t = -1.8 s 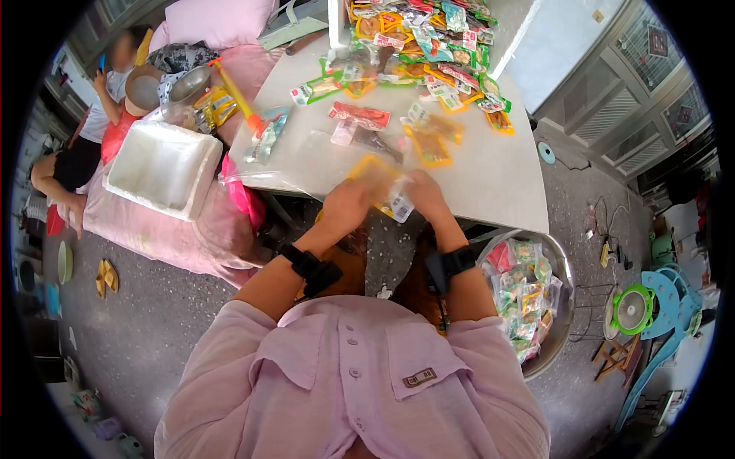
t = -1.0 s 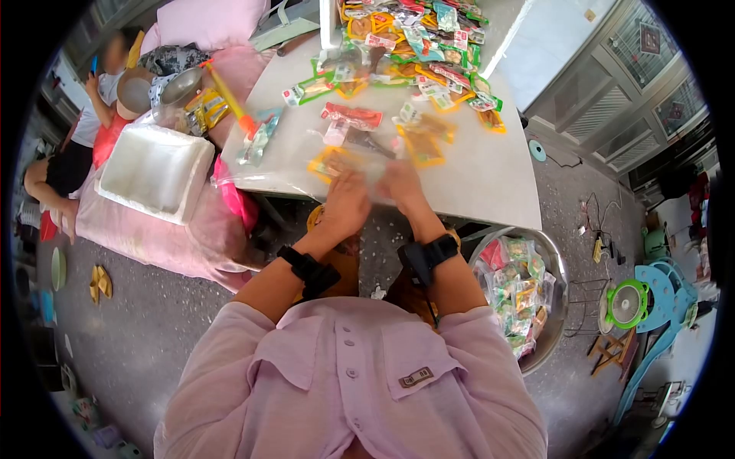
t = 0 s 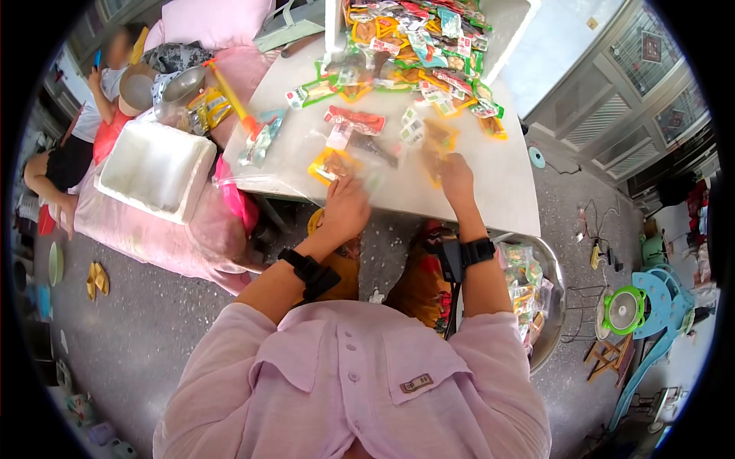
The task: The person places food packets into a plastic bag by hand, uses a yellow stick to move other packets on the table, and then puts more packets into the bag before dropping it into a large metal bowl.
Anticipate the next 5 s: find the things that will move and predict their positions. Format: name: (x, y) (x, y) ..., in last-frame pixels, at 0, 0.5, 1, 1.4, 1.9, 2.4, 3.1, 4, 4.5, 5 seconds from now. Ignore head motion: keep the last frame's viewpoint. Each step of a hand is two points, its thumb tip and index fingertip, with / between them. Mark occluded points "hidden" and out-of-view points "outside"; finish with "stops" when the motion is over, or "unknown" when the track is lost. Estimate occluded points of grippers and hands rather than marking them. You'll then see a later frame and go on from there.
clear plastic bag: (342, 169) (340, 174) (340, 174) (342, 174) (343, 173) (343, 180) (333, 170) (330, 177) stops
yellow food packet: (427, 153) (402, 178) (407, 233) (417, 208) (394, 196) (341, 189) (323, 178) (321, 181) (316, 180) (309, 184)
yellow food packet: (434, 130) (434, 130) (434, 130) (434, 130) (434, 130) (434, 130) (427, 127) (400, 207) (364, 190) (351, 183)
left hand: (365, 202)/(366, 195) (392, 203)/(398, 196) (377, 215)/(379, 213) (370, 209)/(361, 203) (371, 199)/(369, 197) (371, 202)/(367, 201) (365, 205)/(364, 196) (361, 202)/(359, 196) (363, 206)/(364, 198) (363, 210)/(364, 203)
right hand: (444, 166)/(443, 160) (417, 202)/(412, 194) (434, 224)/(428, 211) (439, 209)/(436, 202) (408, 194)/(405, 187) (383, 189)/(382, 190) (430, 141)/(436, 128) (424, 212)/(419, 202) (386, 193)/(383, 188) (388, 191)/(393, 180)

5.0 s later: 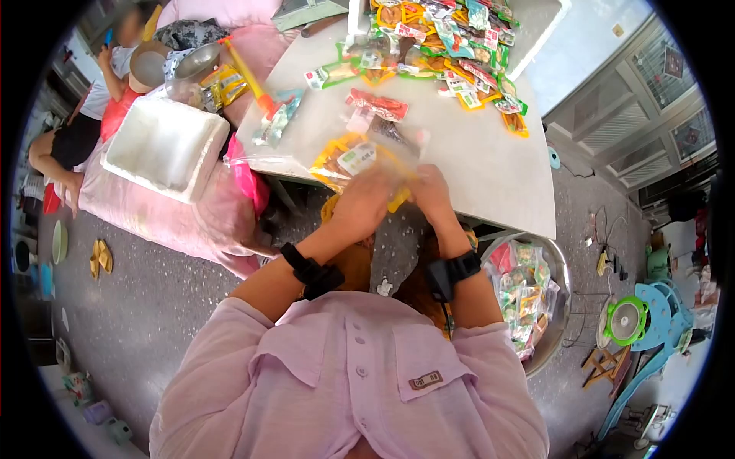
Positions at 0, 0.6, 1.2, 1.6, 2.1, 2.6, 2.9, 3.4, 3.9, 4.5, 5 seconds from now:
clear plastic bag: (354, 163) (362, 168) (379, 156) (472, 292) (560, 300) (524, 340) (519, 337) (520, 327) stops
yellow food packet: (372, 170) (360, 161) hidden hidden hidden hidden hidden hidden hidden hidden hidden
left hand: (385, 199)/(386, 192) (373, 220)/(375, 208) (337, 127)/(334, 128) (379, 213)/(384, 209) (359, 228)/(363, 224) (358, 239)/(363, 230) (358, 238)/(363, 229) (356, 240)/(360, 231) (306, 208)/(305, 198) (270, 104)/(266, 105) (272, 123)/(255, 101)
right hand: (409, 181)/(415, 170) (420, 178)/(416, 165) (439, 126)/(437, 124) (423, 251)/(424, 226) (541, 286)/(541, 282) (537, 341)/(535, 345) (531, 343)/(531, 344) (490, 280)/(488, 277) (461, 232)/(464, 223) (452, 230)/(454, 224) (442, 221)/(445, 215)

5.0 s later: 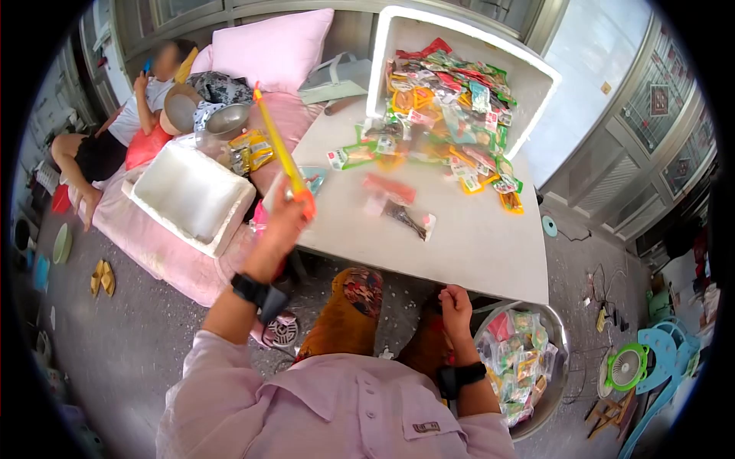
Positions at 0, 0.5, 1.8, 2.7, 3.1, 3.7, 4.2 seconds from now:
yellow stick with orange ends: (281, 149) (382, 191) (447, 250) (443, 250) (442, 188) (437, 196) (431, 173)
left hand: (305, 202)/(289, 178) (382, 332)/(378, 293) (379, 305)/(381, 298) stops
right hand: (443, 294)/(446, 289) (381, 290)/(380, 274) (454, 358)/(465, 338) (456, 357)/(463, 335) (454, 256)/(460, 241) (455, 265)/(462, 247) (455, 234)/(462, 220)

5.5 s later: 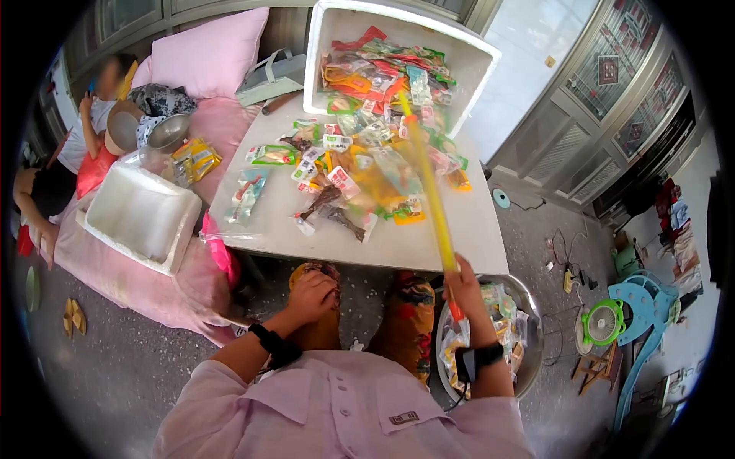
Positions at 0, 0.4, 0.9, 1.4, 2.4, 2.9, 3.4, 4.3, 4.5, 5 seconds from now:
yellow stick with orange ends: (431, 193) (436, 185) (456, 187) (443, 206) (442, 220) (440, 207) (441, 229) (460, 230) (464, 186) (432, 195)
right hand: (449, 272)/(451, 255) (442, 240)/(446, 229) (463, 248)/(469, 235) (447, 260)/(451, 248) (455, 286)/(455, 271) (452, 271)/(455, 256) (452, 305)/(458, 289) (463, 301)/(465, 285) (463, 246)/(468, 232) (434, 250)/(437, 237)

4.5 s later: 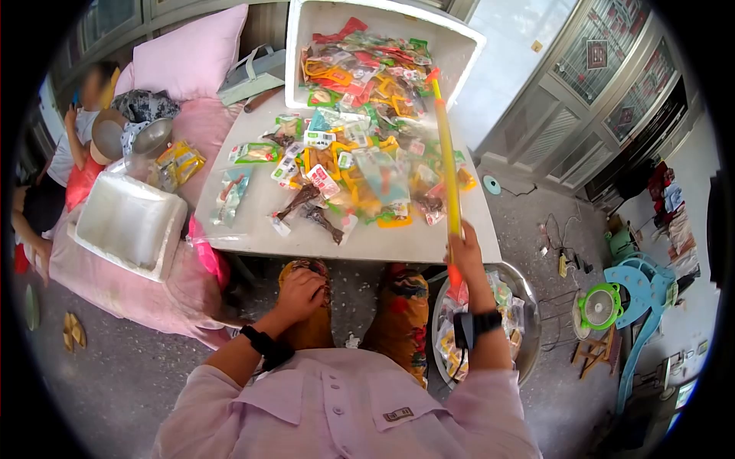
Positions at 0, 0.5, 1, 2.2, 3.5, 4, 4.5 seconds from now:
yellow stick with orange ends: (449, 174) (417, 185) (435, 183) (278, 198) (222, 141) stops
clear plastic bag with teal packet: (231, 199) (231, 199) (231, 199) (231, 199) (228, 201) (241, 223) (241, 236)
teal food packet: (382, 177) (382, 177) (382, 177) (382, 177) (374, 176) (379, 213) (326, 246)
left hand: (321, 291)/(322, 283) (323, 290)/(324, 283) (324, 293)/(327, 286) (322, 283)/(324, 279) (211, 238)/(211, 223) (269, 240)/(265, 241) (278, 251)/(272, 243)
right hand: (452, 236)/(457, 222) (422, 241)/(425, 228) (442, 243)/(445, 230) (309, 253)/(309, 240) (390, 192)/(389, 182) (424, 201)/(420, 204) (381, 228)/(376, 226)

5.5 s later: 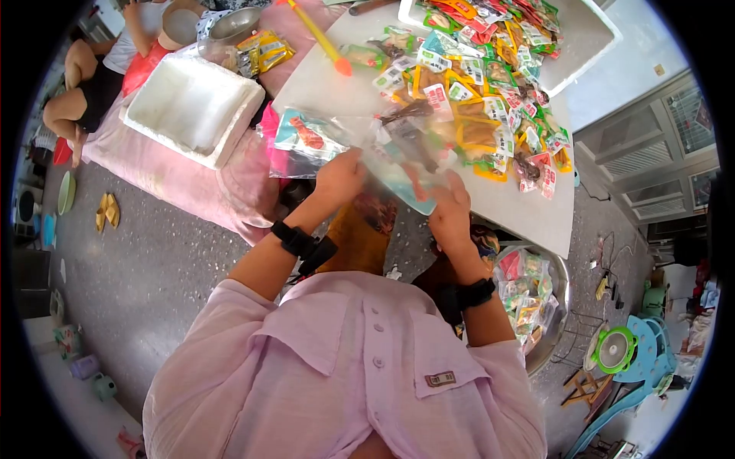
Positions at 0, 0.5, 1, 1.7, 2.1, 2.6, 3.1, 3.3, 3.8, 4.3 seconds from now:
clear plastic bag with teal packet: (316, 140) (315, 138) (334, 128) (391, 124) (389, 124) (361, 126) (355, 126) (355, 130) (346, 130) (344, 120)
teal food packet: (402, 178) (408, 177) (423, 172) (486, 189) (458, 173) (445, 161) (425, 163) (392, 155) (336, 142) (332, 131)
left hand: (359, 165)/(358, 152) (360, 165)/(360, 156) (357, 114)/(361, 105) (415, 155)/(414, 145) (422, 155)/(415, 152) (400, 150)/(394, 148) (395, 149)/(392, 144) (395, 152)/(393, 148) (387, 157)/(388, 153) (383, 149)/(383, 146)
right hand: (440, 201)/(432, 186) (447, 190)/(441, 173) (448, 179)/(458, 156) (504, 202)/(514, 185) (474, 179)/(478, 161) (461, 167)/(465, 149) (448, 164)/(447, 144) (408, 151)/(406, 133) (388, 148)/(386, 146) (468, 102)/(469, 93)

